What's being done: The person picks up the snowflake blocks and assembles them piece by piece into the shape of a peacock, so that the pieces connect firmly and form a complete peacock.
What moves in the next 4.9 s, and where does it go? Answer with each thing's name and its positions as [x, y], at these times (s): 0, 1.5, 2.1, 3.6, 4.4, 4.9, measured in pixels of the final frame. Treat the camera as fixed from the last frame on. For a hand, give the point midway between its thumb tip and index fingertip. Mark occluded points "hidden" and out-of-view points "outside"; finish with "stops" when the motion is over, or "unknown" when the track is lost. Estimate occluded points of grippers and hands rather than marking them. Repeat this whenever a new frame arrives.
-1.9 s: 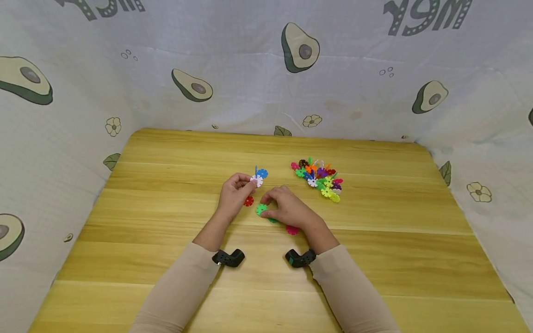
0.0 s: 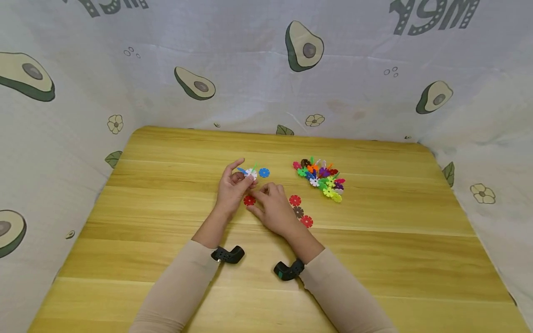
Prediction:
white snowflake block with blue piece attached: [252, 174] [258, 177] [255, 178] [255, 180] [255, 189] [256, 190]
light green snowflake block: [254, 171] [256, 170] [248, 174] [250, 179] [253, 197] [254, 199]
red snowflake block: [249, 200] [266, 185] [263, 180] [261, 175] [255, 180] [256, 181]
dark green snowflake block: [275, 216] [275, 216] [275, 216] [268, 181] stops
left hand: [258, 170] [265, 179] stops
right hand: [257, 200] [272, 186] [276, 188] [277, 186] [290, 176] [336, 172]

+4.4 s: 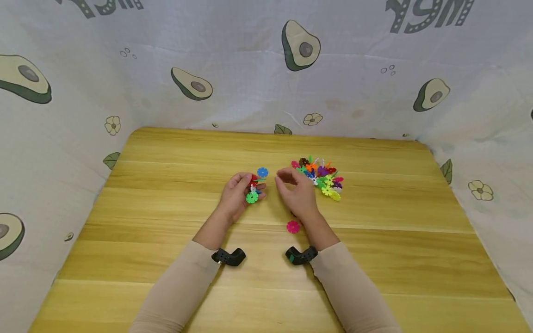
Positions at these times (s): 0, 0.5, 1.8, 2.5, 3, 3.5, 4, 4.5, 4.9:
large multicolored snowflake block assembly: [320, 176] [313, 171] [307, 170] [285, 174] [283, 176] [280, 178] stops
white snowflake block with blue piece attached: [253, 189] [254, 190] [254, 190] [262, 187] [264, 188] [267, 192] [271, 196] [273, 201] [273, 196]
light green snowflake block: [252, 197] [252, 198] [252, 198] [262, 198] [264, 198] [265, 201] [272, 205] [278, 208] [278, 203]
dark green snowflake block: [261, 181] [263, 183] [262, 183] [272, 180] [270, 179] [272, 182] hidden hidden hidden
left hand: [262, 177] [263, 177] [263, 177] [271, 175] [271, 176] [274, 179] [272, 170] [268, 173] [271, 176]
right hand: [288, 176] [334, 171] [325, 167] [296, 168] [292, 168] [289, 170] unknown

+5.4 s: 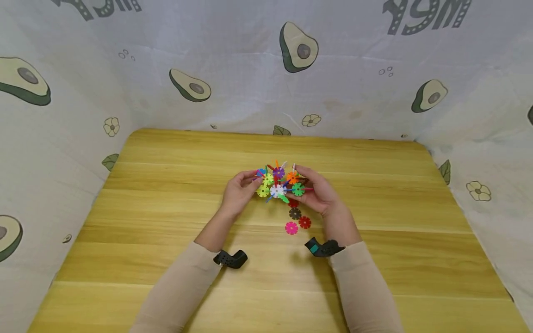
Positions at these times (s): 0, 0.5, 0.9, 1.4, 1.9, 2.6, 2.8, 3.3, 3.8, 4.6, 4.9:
large multicolored snowflake block assembly: [279, 182] [309, 173] stops
blue snowflake block: [261, 172] [262, 173] [262, 173] [262, 174] [254, 188] [263, 195] [263, 194] [263, 196] [263, 192] [269, 192] [271, 191]
red snowflake block: [293, 203] [293, 203] [293, 203] [293, 203] [290, 202] [274, 191] [274, 192] [273, 193] [268, 184] [269, 181] [269, 179]
brown snowflake block: [295, 214] [295, 214] [295, 214] [295, 214] [295, 214] [295, 214] [295, 214] [293, 214] [291, 214] [279, 191] [281, 191]
left hand: [270, 176] [299, 167] [287, 161] [275, 175] [270, 188] [274, 186] [274, 185] [276, 186] [273, 185] [276, 187] [278, 188]
right hand: [306, 167] [344, 166] [360, 164] [315, 185] [297, 204] [284, 194] [284, 194] [281, 196] [299, 209] [291, 194] [291, 193]

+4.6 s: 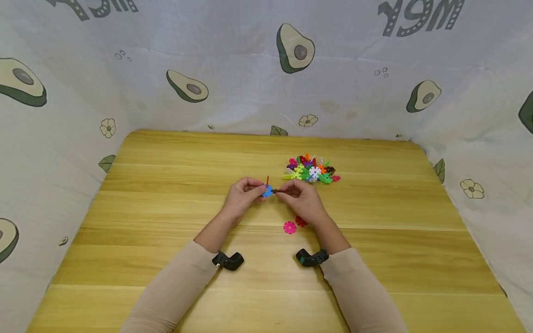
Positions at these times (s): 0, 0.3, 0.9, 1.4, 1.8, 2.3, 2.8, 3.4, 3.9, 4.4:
blue snowflake block: [267, 191] [269, 191] [264, 186] [263, 185] [266, 184] [266, 184] [267, 184] [266, 182] [267, 185] [260, 180]
red snowflake block: [267, 181] [267, 179] [259, 177] [257, 178] [256, 181] [256, 187] [256, 189] [255, 184] [256, 191] [249, 181]
brown snowflake block: [277, 191] [280, 191] [274, 181] [271, 179] [269, 174] [264, 174] [264, 175] [263, 172] [264, 176] [256, 172]
red snowflake block: [301, 221] [301, 221] [301, 221] [291, 209] [280, 191] [278, 190] [277, 190] [276, 189] [277, 190] [269, 184]
pink snowflake block: [290, 227] [290, 227] [290, 227] [290, 227] [290, 227] [290, 227] [290, 227] [290, 227] [290, 227] [280, 208]
right hand: [289, 194] [288, 193] [298, 204] [300, 212] [289, 196] [284, 193] [283, 192] [282, 192] [282, 196] [292, 210]

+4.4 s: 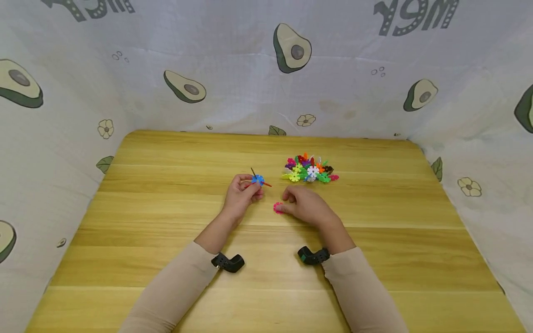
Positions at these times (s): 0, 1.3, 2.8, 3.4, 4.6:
large multicolored snowflake block assembly: [308, 170] [308, 170] [308, 170] [306, 169] [298, 177]
blue snowflake block: [258, 179] [258, 180] [262, 189] [252, 187] [251, 189]
red snowflake block: [247, 180] [249, 188] hidden [257, 194] [257, 194]
red snowflake block: [267, 184] [265, 182] [265, 181] [252, 177] [252, 178]
pink snowflake block: [278, 207] [273, 184] [272, 185] [259, 181] [258, 183]
right hand: [290, 210] [282, 188] [281, 187] [332, 157] [314, 170]

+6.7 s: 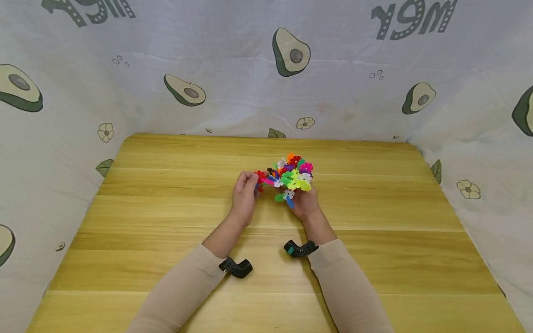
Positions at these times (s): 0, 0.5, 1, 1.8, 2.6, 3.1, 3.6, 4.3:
large multicolored snowflake block assembly: [286, 176] [279, 182] [278, 184] [277, 185] [271, 187] [271, 187] [275, 184] [273, 175]
white snowflake block with blue piece attached: hidden hidden hidden hidden hidden [286, 194] [288, 197] [271, 193]

